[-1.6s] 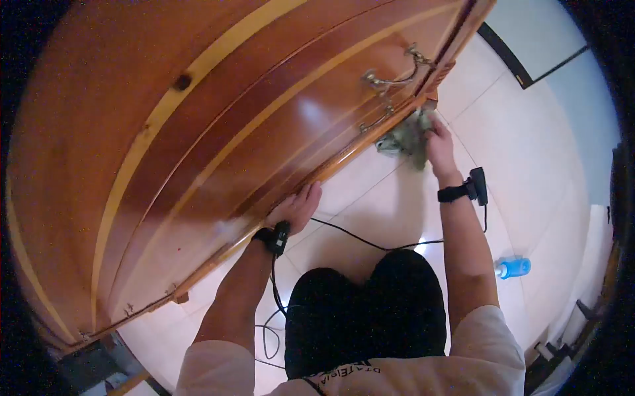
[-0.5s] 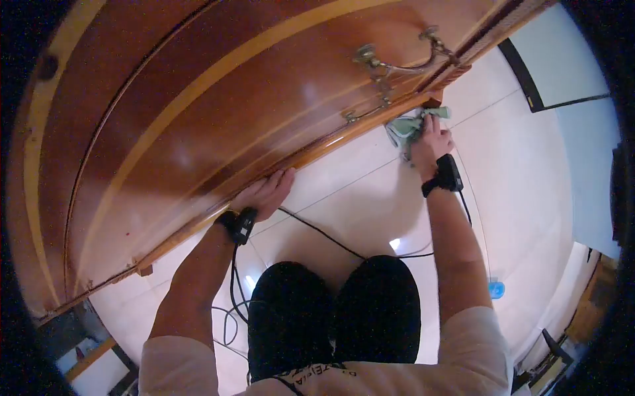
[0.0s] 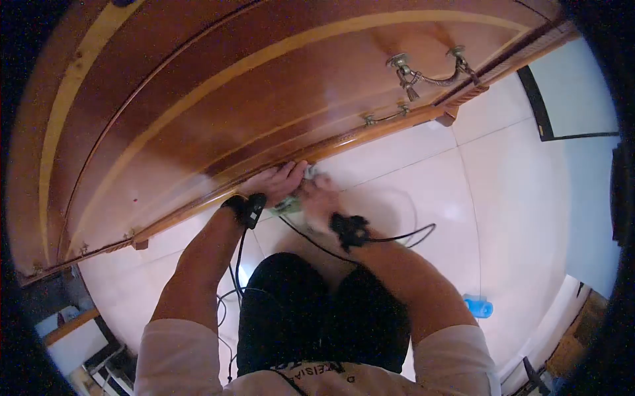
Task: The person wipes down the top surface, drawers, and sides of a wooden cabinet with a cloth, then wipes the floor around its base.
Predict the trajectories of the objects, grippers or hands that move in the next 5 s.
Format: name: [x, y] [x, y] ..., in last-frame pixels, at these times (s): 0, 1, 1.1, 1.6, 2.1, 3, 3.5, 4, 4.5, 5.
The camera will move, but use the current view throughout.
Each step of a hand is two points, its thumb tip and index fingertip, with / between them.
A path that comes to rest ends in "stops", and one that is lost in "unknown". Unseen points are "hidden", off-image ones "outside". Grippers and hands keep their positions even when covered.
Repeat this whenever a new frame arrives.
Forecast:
green cleaning cloth: [294, 198] [274, 188] [230, 208] [262, 208] [271, 205] [186, 235] [214, 223] [196, 224] [184, 228] [181, 244]
left hand: [287, 183]/[298, 167] [218, 251]/[219, 236] [212, 253]/[204, 237] [226, 300]/[226, 297] [243, 210]/[238, 203] [172, 239]/[161, 237] [196, 227]/[186, 220] [179, 241]/[164, 232] [174, 237]/[159, 233] [167, 261]/[157, 259]
right hand: [308, 196]/[306, 188] [272, 194]/[280, 185] [231, 215]/[240, 205] [303, 201]/[321, 190] [312, 191]/[325, 180] [219, 237]/[209, 219] [245, 210]/[243, 205] [260, 211]/[256, 198] [226, 238]/[214, 222] [224, 243]/[212, 221]

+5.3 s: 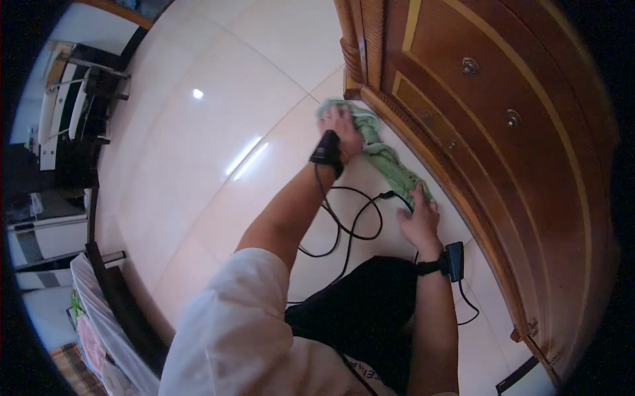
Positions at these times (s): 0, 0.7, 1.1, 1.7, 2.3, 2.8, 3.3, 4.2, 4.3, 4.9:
green cleaning cloth: [377, 150] [417, 183] [394, 156] [422, 210] [358, 128] [414, 224] [390, 164] [428, 250] [439, 238] [426, 252]
left hand: [351, 131]/[343, 109] [403, 181]/[410, 158] [360, 125]/[357, 102] [393, 200]/[394, 179] [318, 107]/[309, 90] [388, 233]/[392, 220] [344, 134]/[344, 109] [405, 233]/[414, 228] [415, 231]/[423, 227] [414, 237]/[420, 233]
right hand: [402, 211]/[415, 187] [423, 229]/[431, 213] [423, 216]/[429, 207] [461, 259]/[470, 255] [396, 179]/[402, 173] [437, 267]/[440, 261] [423, 217]/[423, 205] [424, 284]/[436, 270] [437, 269]/[450, 254] [411, 278]/[419, 268]

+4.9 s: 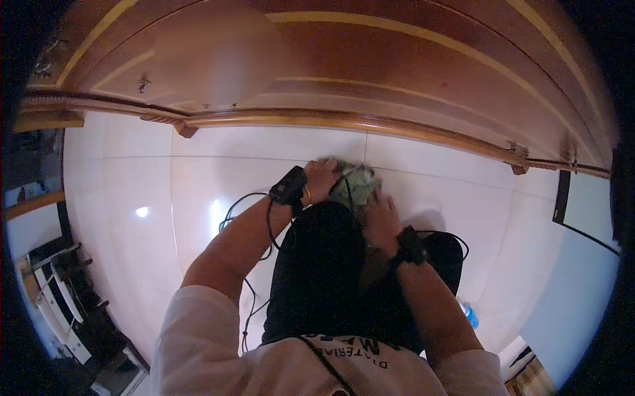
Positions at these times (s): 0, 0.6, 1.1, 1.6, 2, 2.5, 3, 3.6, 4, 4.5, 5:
green cleaning cloth: [355, 184] [341, 177] [425, 176] [448, 196] [383, 171] [448, 199] [343, 153] [483, 205] [479, 234] [502, 206] [516, 189]
left hand: [330, 182]/[333, 174] [309, 180]/[323, 165] [394, 175]/[396, 168] [423, 221]/[424, 199] [369, 209]/[365, 197] [412, 218]/[418, 199] [386, 248]/[379, 233] [457, 217]/[466, 202] [467, 230]/[475, 224] [494, 202]/[501, 192] [502, 204]/[510, 189]
right hand: [365, 216]/[366, 201] [362, 216]/[359, 199] [446, 207]/[445, 192] [456, 175]/[472, 167] [392, 190]/[389, 173] [459, 187]/[471, 178] [340, 173]/[338, 158] [489, 197]/[503, 195] [486, 240]/[494, 246] [508, 209]/[516, 219] [524, 182]/[530, 185]

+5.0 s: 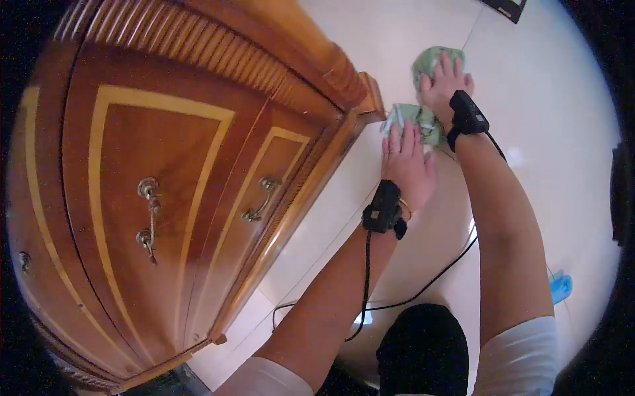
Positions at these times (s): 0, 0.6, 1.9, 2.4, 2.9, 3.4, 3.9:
green cleaning cloth: [427, 104] [409, 126] [464, 142] [485, 161] [490, 169] [489, 169] [486, 155]
left hand: [430, 159]/[414, 128] [404, 178]/[390, 144] [372, 227]/[353, 201] [388, 245]/[370, 223] [394, 250]/[371, 230] [397, 245]/[384, 230] [403, 246]/[383, 232]
right hand: [425, 77]/[439, 58] [414, 108]/[422, 85] [477, 107]/[490, 91] [498, 130]/[509, 114] [503, 139]/[515, 123] [501, 137]/[516, 121] [500, 130]/[506, 112]

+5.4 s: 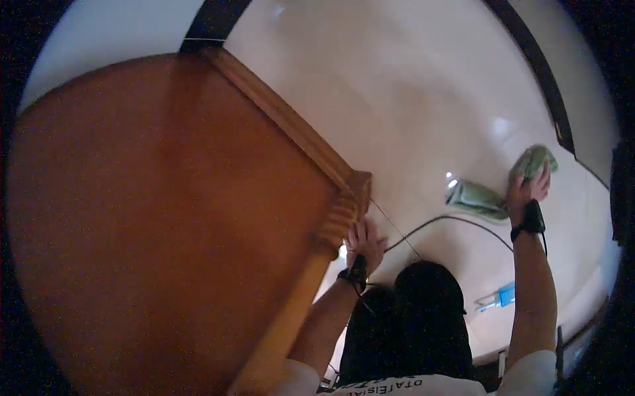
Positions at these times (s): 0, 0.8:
green cleaning cloth: [501, 194] [489, 222]
left hand: [384, 241]/[366, 222] [360, 266]/[340, 253]
right hand: [521, 170]/[540, 159] [535, 260]/[549, 244]

